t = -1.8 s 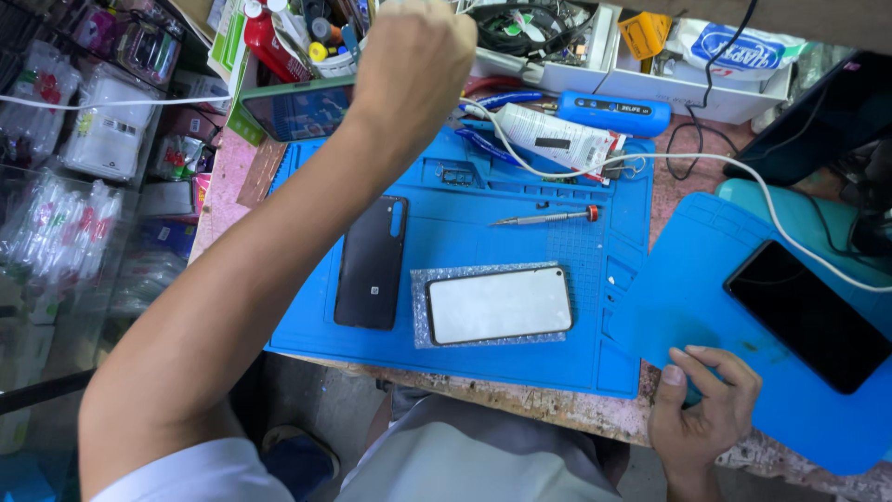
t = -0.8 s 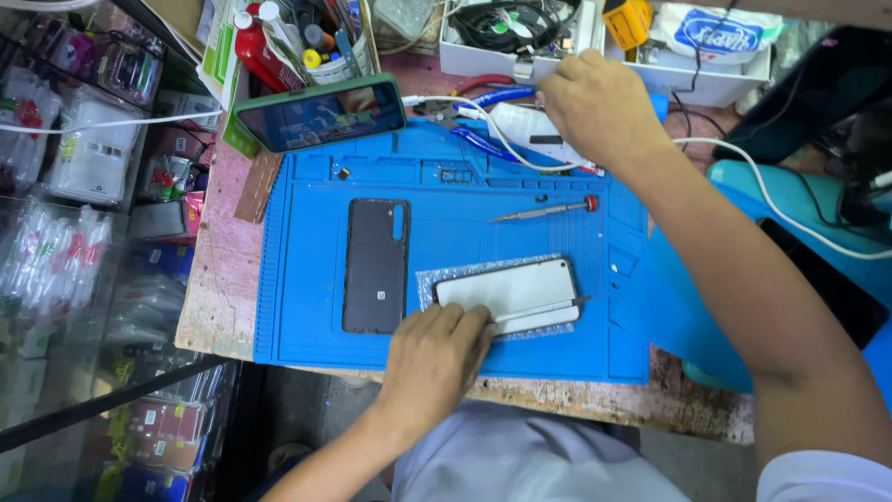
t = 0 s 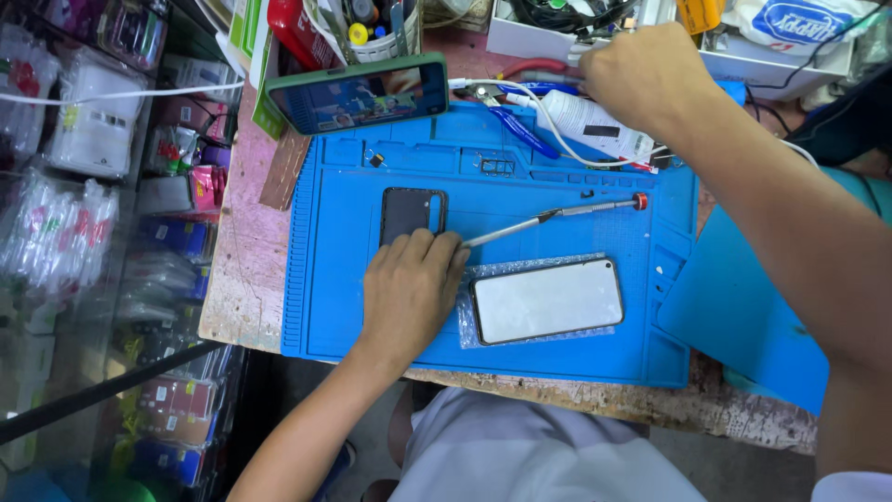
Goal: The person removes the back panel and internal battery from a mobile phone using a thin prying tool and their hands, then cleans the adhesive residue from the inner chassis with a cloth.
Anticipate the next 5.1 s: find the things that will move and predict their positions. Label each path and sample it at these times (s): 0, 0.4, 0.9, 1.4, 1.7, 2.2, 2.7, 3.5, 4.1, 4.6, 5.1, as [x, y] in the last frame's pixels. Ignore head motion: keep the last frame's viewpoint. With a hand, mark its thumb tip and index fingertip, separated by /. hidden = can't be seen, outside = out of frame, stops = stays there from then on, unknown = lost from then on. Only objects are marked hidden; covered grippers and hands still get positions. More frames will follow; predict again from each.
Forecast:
smartphone with white screen and blue frame: [546, 300] [546, 300] [533, 328] [497, 337] [499, 337] [518, 319] [515, 329] [475, 339] [476, 333] [477, 327] [482, 328]
silver craft knife: [495, 234] [559, 189] [538, 215] stops
grey metal prying knife: hidden hidden [670, 301] [642, 299] [641, 306] [590, 314] [662, 301] [609, 284] [583, 271] [572, 287] [588, 244]
left hand: [465, 253]/[454, 247] [529, 201]/[520, 194] [509, 378]/[511, 300] [472, 385]/[462, 313] [477, 384]/[462, 311] [539, 432]/[532, 361] [508, 373]/[494, 290] [525, 386]/[492, 313] unknown
right hand: [591, 86]/[607, 80] [626, 54]/[630, 44] [665, 307]/[661, 279] [606, 315]/[586, 295] [593, 315]/[583, 294] [558, 307]/[543, 283] [599, 312]/[590, 293] [545, 303]/[546, 289] [525, 285]/[516, 271] [517, 281]/[508, 265] [528, 276]/[537, 271]

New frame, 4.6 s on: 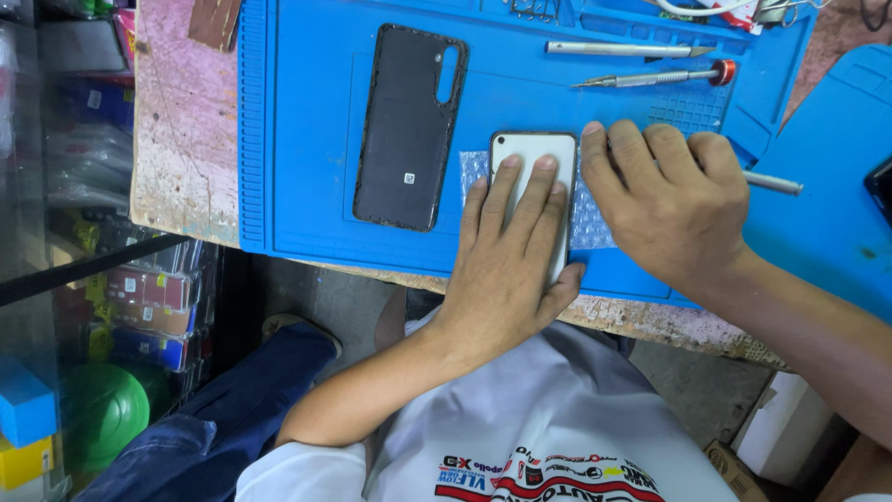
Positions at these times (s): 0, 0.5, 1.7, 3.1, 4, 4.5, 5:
smartphone with white screen and blue frame: [530, 209] [536, 211] [561, 233] [550, 219] [787, 367] [591, 238] [593, 249]
grey metal prying knife: [690, 163] [736, 122] [821, 195] [787, 174] [731, 251] [707, 283] [799, 302]
left hand: [576, 271]/[555, 189] [572, 279]/[557, 193] [576, 271]/[561, 161] [567, 265]/[534, 165] [768, 384]/[811, 329] [581, 275]/[550, 197] [578, 304]/[504, 248]
right hand: [604, 150]/[597, 126] [615, 144]/[626, 138] [676, 131]/[687, 122] [631, 168]/[635, 151] [728, 237]/[751, 232] [616, 243]/[628, 214] [599, 256]/[605, 211]

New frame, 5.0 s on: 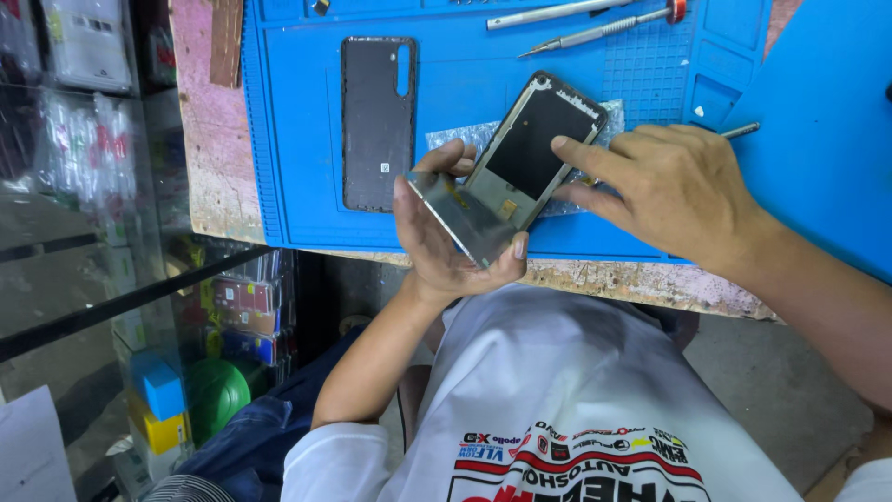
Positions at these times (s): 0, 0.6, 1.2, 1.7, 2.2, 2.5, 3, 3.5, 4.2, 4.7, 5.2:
smartphone with white screen and blue frame: [523, 167] [570, 143] [575, 118] [538, 97] [531, 103] [525, 105] [526, 108] [529, 111] [551, 112] [557, 121] [578, 136]
grey metal prying knife: [669, 156] [852, 46] stops
left hand: [531, 233]/[420, 165] [586, 173]/[578, 82] [567, 152]/[515, 85] [563, 92]/[526, 40] [590, 108]/[515, 46] [584, 108]/[501, 50] [591, 111]/[499, 48] [545, 102]/[494, 49] [586, 122]/[511, 56] [590, 139]/[515, 59] [598, 184]/[520, 73]
right hand: [565, 193]/[562, 145] [706, 102]/[732, 35] [620, 173]/[630, 116] [587, 205]/[578, 156] [585, 202]/[576, 166] [581, 202]/[572, 170] [585, 198]/[578, 170] [582, 186]/[581, 163] [590, 167]/[595, 158] [586, 173]/[588, 124] [624, 142]/[633, 91]

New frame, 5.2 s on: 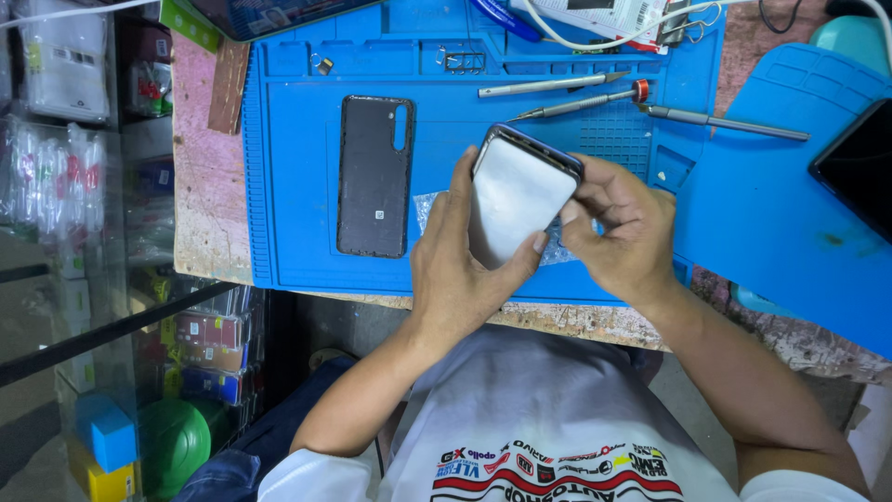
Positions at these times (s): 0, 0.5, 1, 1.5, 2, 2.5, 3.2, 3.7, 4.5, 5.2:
smartphone with white screen and blue frame: [519, 199] [520, 208] [502, 214] [474, 221] [447, 216] [445, 219] [452, 223] [458, 236] [454, 236] [451, 233]
left hand: [540, 242]/[460, 147] [547, 255]/[470, 158] [509, 260]/[472, 151] [490, 264]/[473, 158] [525, 254]/[499, 146] [530, 255]/[498, 165] [526, 266]/[512, 139] [513, 283]/[522, 191] [490, 290]/[520, 254] [483, 296]/[549, 276]
right hand: [562, 202]/[565, 157] [583, 186]/[572, 178] [573, 217]/[552, 216] [544, 239]/[530, 239] [538, 246]/[524, 216] [533, 254]/[520, 232] [542, 247]/[546, 150] [546, 225]/[531, 196] [546, 262]/[542, 258] [539, 270]/[524, 248]

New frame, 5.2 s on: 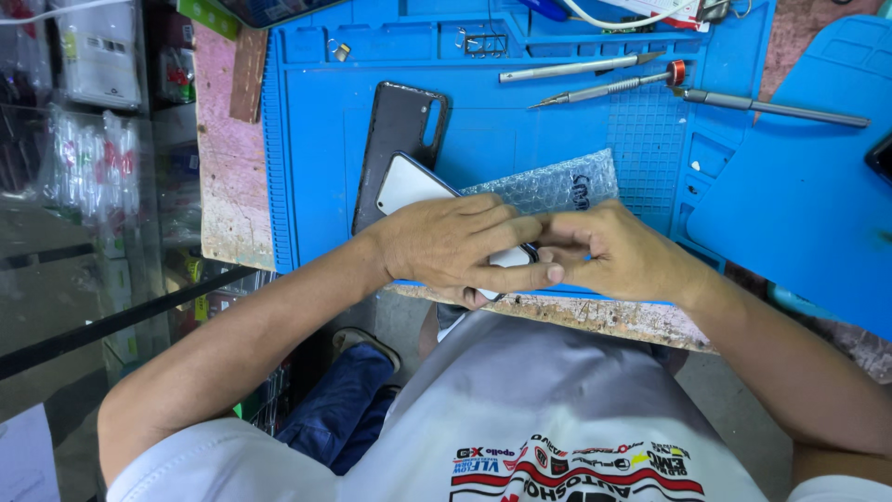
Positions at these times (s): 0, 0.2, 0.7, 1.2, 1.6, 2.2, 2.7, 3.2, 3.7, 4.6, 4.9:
smartphone with white screen and blue frame: [457, 226] [466, 201] [454, 169] [446, 172] [486, 153] [519, 146] [540, 149] [547, 155] [558, 165] [555, 177] [553, 178]
left hand: [491, 289]/[557, 270] [509, 270]/[562, 252] [493, 188]/[449, 142] [498, 197]/[427, 150] [541, 214]/[434, 119] [557, 219]/[450, 111] [566, 219]/[463, 114] [574, 226]/[471, 110] [564, 256]/[488, 108] [555, 252]/[492, 120] [552, 254]/[489, 122]
right hand: [549, 262]/[533, 238] [564, 234]/[544, 215] [546, 238]/[537, 211] [545, 234]/[538, 218] [546, 248]/[537, 226] [555, 232]/[556, 218] [568, 216]/[569, 194] [554, 222]/[564, 207] [589, 194]/[608, 110] [609, 170]/[608, 140] [618, 154]/[606, 145]

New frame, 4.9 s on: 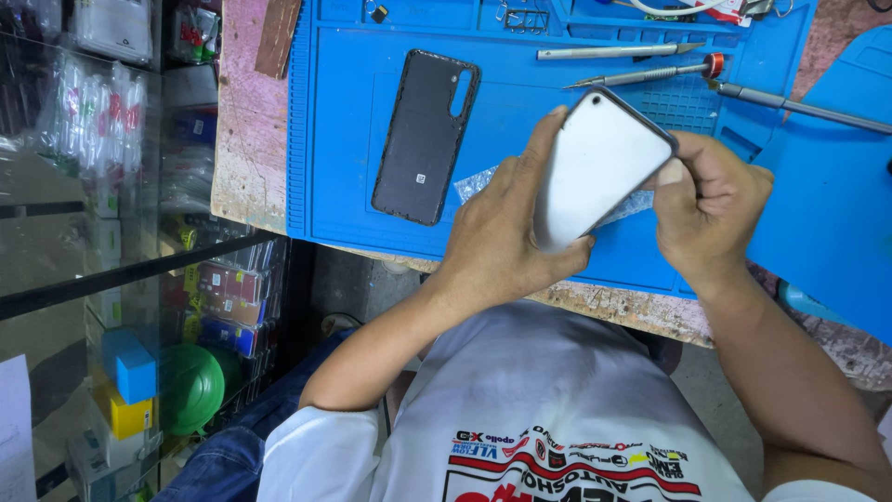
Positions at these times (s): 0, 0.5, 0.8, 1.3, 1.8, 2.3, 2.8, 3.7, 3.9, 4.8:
smartphone with white screen and blue frame: [594, 172] [510, 134] [518, 132] [524, 137] [537, 147] [576, 186] [569, 193] [581, 195] [587, 189] [574, 165]
left hand: [582, 246]/[543, 106] [563, 180]/[452, 85] [574, 208]/[450, 80] [585, 209]/[469, 92] [566, 217]/[507, 90] [548, 253]/[532, 111] [515, 232]/[548, 164] [533, 248]/[561, 137] [536, 253]/[562, 130] [530, 253]/[544, 127]
right hand: [660, 155]/[646, 148] [562, 241]/[560, 184] [573, 237]/[577, 179] [559, 241]/[576, 179] [548, 259]/[575, 191] [604, 187]/[657, 93] [605, 178]/[661, 99] [595, 182]/[583, 174] [618, 175]/[638, 131] [565, 175]/[619, 60]

